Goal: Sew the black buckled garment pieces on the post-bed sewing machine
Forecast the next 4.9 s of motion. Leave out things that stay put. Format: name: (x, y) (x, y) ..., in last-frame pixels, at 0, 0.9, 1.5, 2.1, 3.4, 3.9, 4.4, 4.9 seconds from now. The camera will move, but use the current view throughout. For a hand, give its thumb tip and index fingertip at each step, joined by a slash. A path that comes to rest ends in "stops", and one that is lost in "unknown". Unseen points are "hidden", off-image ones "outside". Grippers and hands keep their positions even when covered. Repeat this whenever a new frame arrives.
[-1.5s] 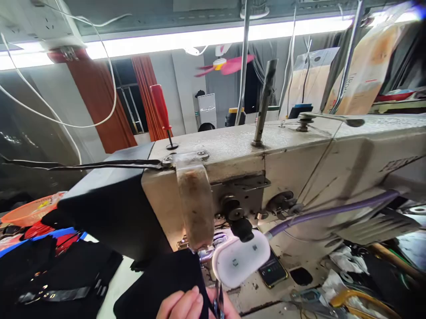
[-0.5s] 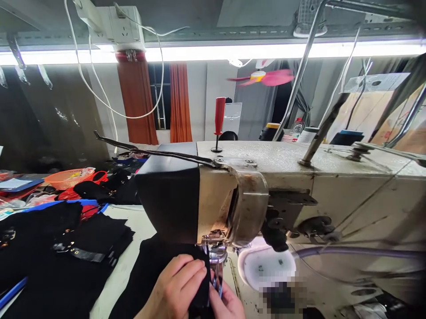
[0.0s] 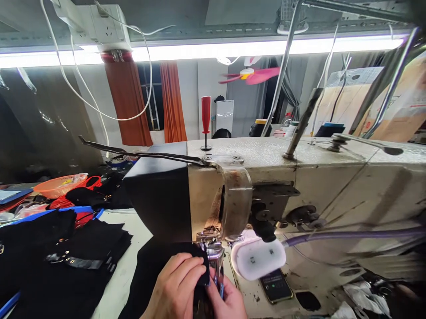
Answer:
black garment piece: (162, 270) (162, 276) (160, 281) (144, 293) (142, 291) stops
small metal thread snips: (220, 282) (229, 290) (230, 290) (221, 269) (222, 268) (223, 271) (221, 268) (218, 289)
left hand: (190, 274)/(206, 267) (192, 284)/(204, 279) (193, 290)/(203, 278) (189, 258)/(198, 262) (196, 260)/(201, 265) (194, 262)/(202, 268) (195, 265)/(201, 266) (191, 263)/(199, 269)
right hand: (207, 276)/(200, 270) (207, 280)/(207, 281) (212, 282)/(208, 284) (208, 264)/(201, 259) (204, 261)/(199, 263) (209, 268)/(201, 263) (210, 265)/(205, 267) (211, 271)/(199, 266)

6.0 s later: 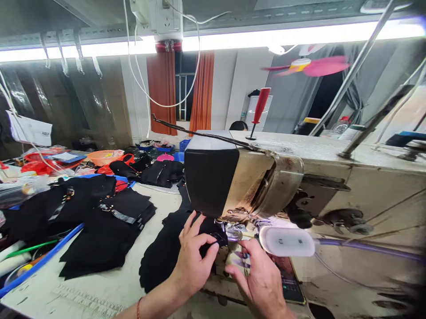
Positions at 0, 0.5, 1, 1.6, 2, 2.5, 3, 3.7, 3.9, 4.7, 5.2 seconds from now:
small metal thread snips: (238, 255) (229, 241) (229, 243) (240, 258) (224, 258) (220, 257) (226, 256) (225, 256) (226, 256) (233, 252) (236, 251)
right hand: (231, 257)/(235, 242) (232, 246)/(229, 232) (231, 248)/(225, 237) (230, 248)/(219, 247) (225, 251)/(214, 244) (225, 251)/(216, 247) (228, 253)/(219, 248) (230, 258)/(218, 250) (231, 256)/(219, 248) (230, 247)/(220, 246) (229, 245)/(218, 246)

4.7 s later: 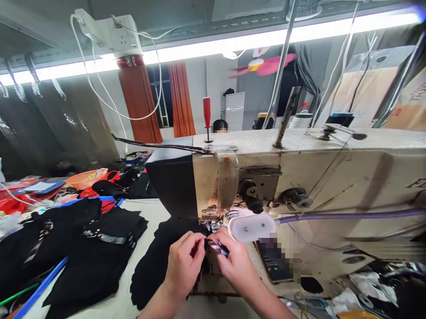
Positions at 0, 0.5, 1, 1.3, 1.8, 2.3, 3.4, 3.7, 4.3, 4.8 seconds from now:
small metal thread snips: (219, 248) (221, 247) (224, 246) (225, 245) (226, 245) (235, 267) (233, 268) (228, 265) (232, 271) (233, 269)
left hand: (200, 239)/(206, 241) (202, 238)/(205, 246) (200, 240)/(204, 246) (200, 240)/(205, 244) (201, 241)/(205, 248) (210, 256)/(214, 253) (200, 253)/(208, 250) (201, 254)/(209, 251) (204, 255)/(210, 253) (207, 254)/(214, 255)
right hand: (216, 245)/(207, 246) (214, 243)/(204, 246) (211, 239)/(205, 240) (211, 238)/(207, 242) (215, 239)/(210, 240) (217, 254)/(213, 256) (218, 256)/(214, 259) (212, 252)/(209, 257) (217, 255)/(206, 257) (220, 255)/(209, 258)

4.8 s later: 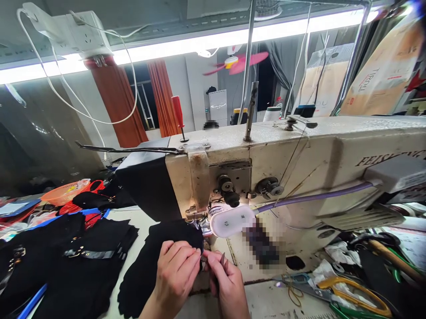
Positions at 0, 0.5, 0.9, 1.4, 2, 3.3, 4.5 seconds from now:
black garment piece: (154, 264) (153, 264) (153, 265) (153, 264) (153, 263) (150, 252) (149, 250)
small metal thread snips: (223, 264) (209, 259) (207, 256) (217, 256) (216, 253) hidden (215, 239)
left hand: (196, 254)/(203, 254) (197, 255)/(201, 256) (197, 257)/(201, 257) (196, 255)/(201, 255) (197, 258)/(201, 255) (190, 242)/(198, 236) (191, 238)/(196, 236)

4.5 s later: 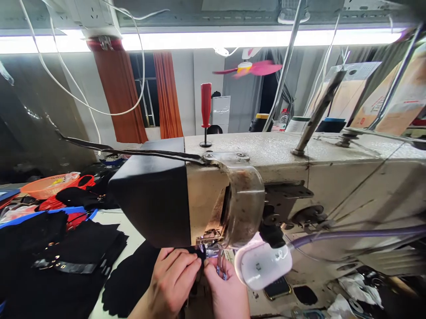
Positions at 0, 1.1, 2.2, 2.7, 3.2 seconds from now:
small metal thread snips: (222, 266) (245, 296) (217, 259) (238, 277) (262, 296)
right hand: (206, 257)/(209, 258) (227, 273)/(222, 267) (229, 270)/(221, 263) (249, 271)/(237, 263) (256, 287)/(250, 279)

